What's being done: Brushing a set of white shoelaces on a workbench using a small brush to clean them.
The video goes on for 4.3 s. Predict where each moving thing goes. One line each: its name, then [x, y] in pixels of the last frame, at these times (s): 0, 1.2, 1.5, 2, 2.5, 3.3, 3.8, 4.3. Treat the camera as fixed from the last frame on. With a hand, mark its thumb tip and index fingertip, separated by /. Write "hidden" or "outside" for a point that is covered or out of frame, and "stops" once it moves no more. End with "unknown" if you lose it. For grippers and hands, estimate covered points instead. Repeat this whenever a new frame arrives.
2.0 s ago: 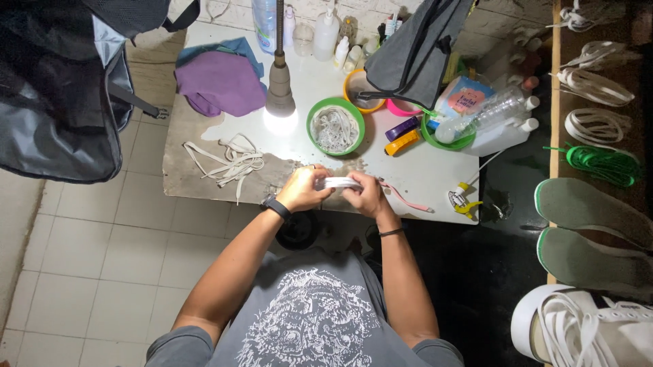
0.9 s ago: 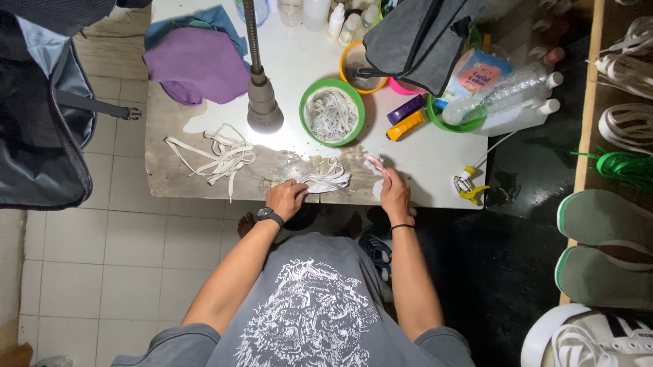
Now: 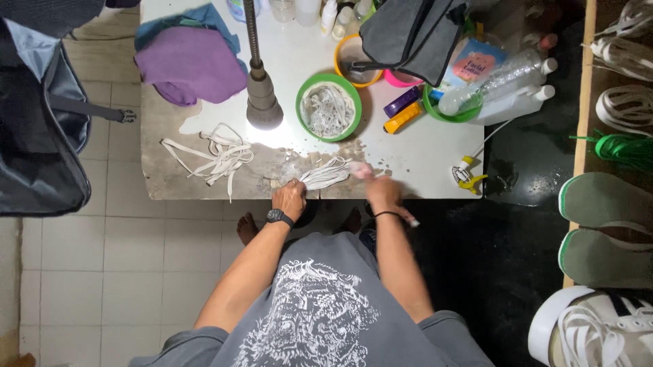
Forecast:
small pink brush: [386, 195] [368, 185] [383, 185] [360, 202] [396, 195] [373, 189] [359, 198] [382, 185]
right hand: [364, 175]/[371, 191] [342, 163]/[348, 174] [355, 164]/[374, 175] [334, 183]/[345, 195] [377, 172]/[385, 185] [348, 166]/[350, 179] [338, 185]/[347, 191] [355, 164]/[370, 174]

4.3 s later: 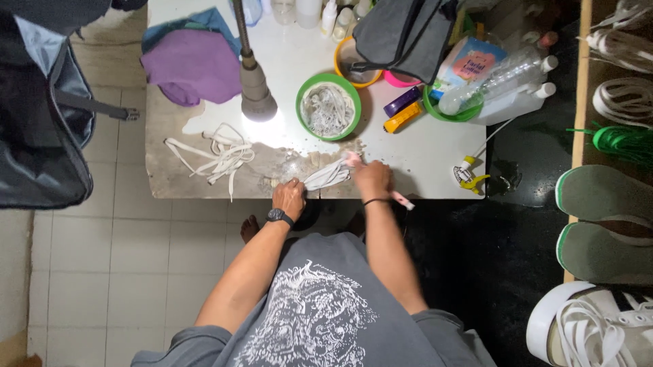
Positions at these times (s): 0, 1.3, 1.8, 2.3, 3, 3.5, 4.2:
small pink brush: [381, 183] [380, 187] [348, 183] [368, 188] [380, 188] [376, 189] [376, 191]
right hand: [354, 163]/[369, 173] [354, 164]/[368, 178] [319, 170]/[332, 180] [339, 173]/[356, 181] [356, 168]/[370, 180] [351, 170]/[358, 181] [347, 174]/[352, 187]

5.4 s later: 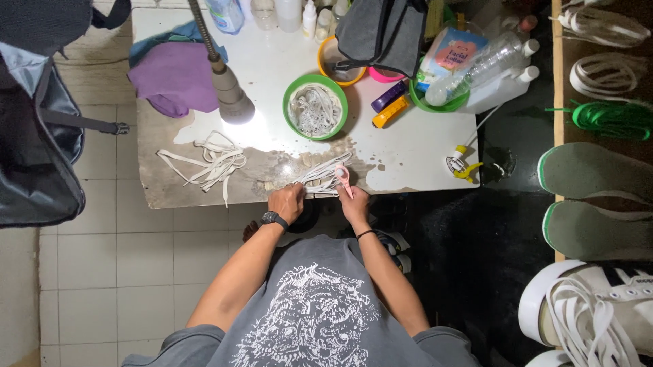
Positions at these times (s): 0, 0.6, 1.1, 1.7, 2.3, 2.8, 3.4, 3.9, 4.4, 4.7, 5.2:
bunch of white shoelaces: [321, 175] [326, 168] [324, 170] [419, 154] [338, 172] stops
small pink brush: [349, 193] [384, 211] [386, 216] [412, 206] [398, 197] [330, 202] [375, 190] [404, 183] [396, 178] [413, 184] [416, 179]
left hand: [302, 195]/[300, 193] [342, 200]/[338, 172] [347, 196]/[342, 186] [424, 151]/[418, 145] [290, 191]/[280, 196] [290, 195]/[287, 188] stops
right hand: [339, 188]/[342, 194] [373, 205]/[377, 210] [376, 209]/[379, 217] [403, 199]/[403, 208] [395, 184]/[389, 191] [305, 192]/[314, 200] [349, 172]/[359, 185] [388, 161]/[396, 175] [379, 150]/[379, 169] [399, 155]/[405, 176] [398, 152]/[404, 169]

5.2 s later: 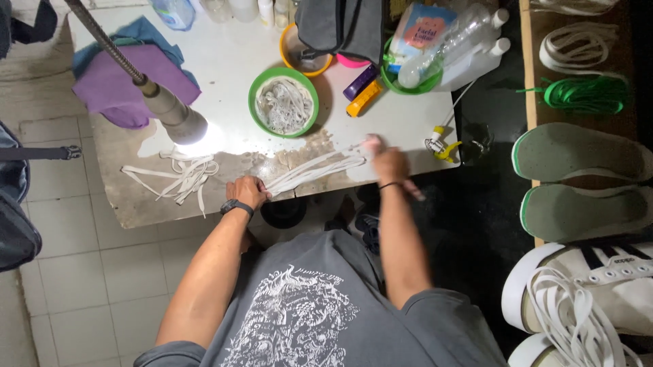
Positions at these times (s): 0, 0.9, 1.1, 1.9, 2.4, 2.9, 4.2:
small pink brush: [395, 170] [362, 175] [369, 181] [351, 193] [387, 192] [387, 187] [346, 187]
right hand: [373, 145]/[382, 161] [333, 162]/[340, 165] [345, 157]/[358, 172] [326, 183]/[337, 191] [365, 171]/[377, 186] [363, 158]/[373, 179] [323, 179]/[323, 178]

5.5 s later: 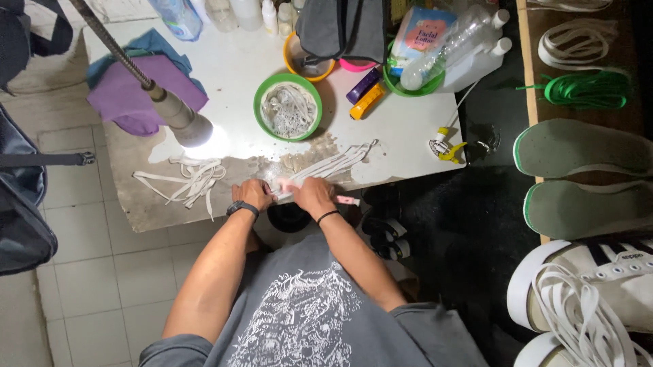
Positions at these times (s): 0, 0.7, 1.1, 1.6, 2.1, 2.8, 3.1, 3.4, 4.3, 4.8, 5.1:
bunch of white shoelaces: [326, 166] [318, 173] [319, 171] [316, 175] [326, 168] [318, 172] [320, 171] [324, 170] stops
small pink brush: [320, 194] [391, 169] [403, 169] [363, 178] [342, 190] [390, 173] [407, 166] [336, 193] [361, 197] [385, 199] [373, 200]
left hand: [274, 197]/[270, 197] [273, 198]/[270, 197] [275, 198]/[270, 197] [274, 197]/[270, 196] [274, 198]/[269, 197] [274, 198]/[270, 197] [273, 198]/[270, 196] [273, 197]/[268, 197] [273, 198]/[269, 198] [274, 198]/[270, 198] [277, 213]/[272, 195]
right hand: [290, 188]/[307, 193] [371, 147]/[375, 164] [380, 142]/[387, 162] [339, 165]/[341, 175] [313, 172]/[327, 185] [369, 143]/[375, 163] [383, 148]/[390, 169] [309, 181]/[324, 191] [332, 180]/[345, 195] [361, 178]/[375, 192] [363, 183]/[367, 205]

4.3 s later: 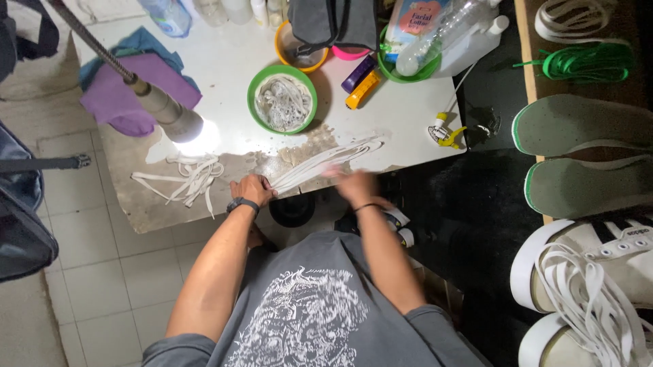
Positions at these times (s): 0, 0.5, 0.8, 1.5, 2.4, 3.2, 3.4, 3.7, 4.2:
bunch of white shoelaces: [322, 161] [323, 164] [325, 165] [390, 156] [318, 161] [327, 154] [331, 152] [329, 154] [319, 159]
small pink brush: [361, 188] [386, 189] [374, 190] [411, 205] [412, 148] [407, 135] stops
left hand: [273, 193]/[269, 193] [275, 193]/[270, 193] [278, 208]/[272, 190] [380, 150]/[377, 143] [240, 191]/[234, 195] [280, 157]/[276, 156] [304, 163]/[302, 159] [301, 161]/[295, 155] [281, 161]/[275, 156]
right hand: [331, 171]/[345, 186] [360, 168]/[376, 182] [363, 174]/[368, 195] [403, 193]/[399, 211] [401, 142]/[401, 137] [335, 174]/[342, 176] [311, 168]/[313, 168] [301, 167]/[303, 165] [359, 141]/[360, 139]

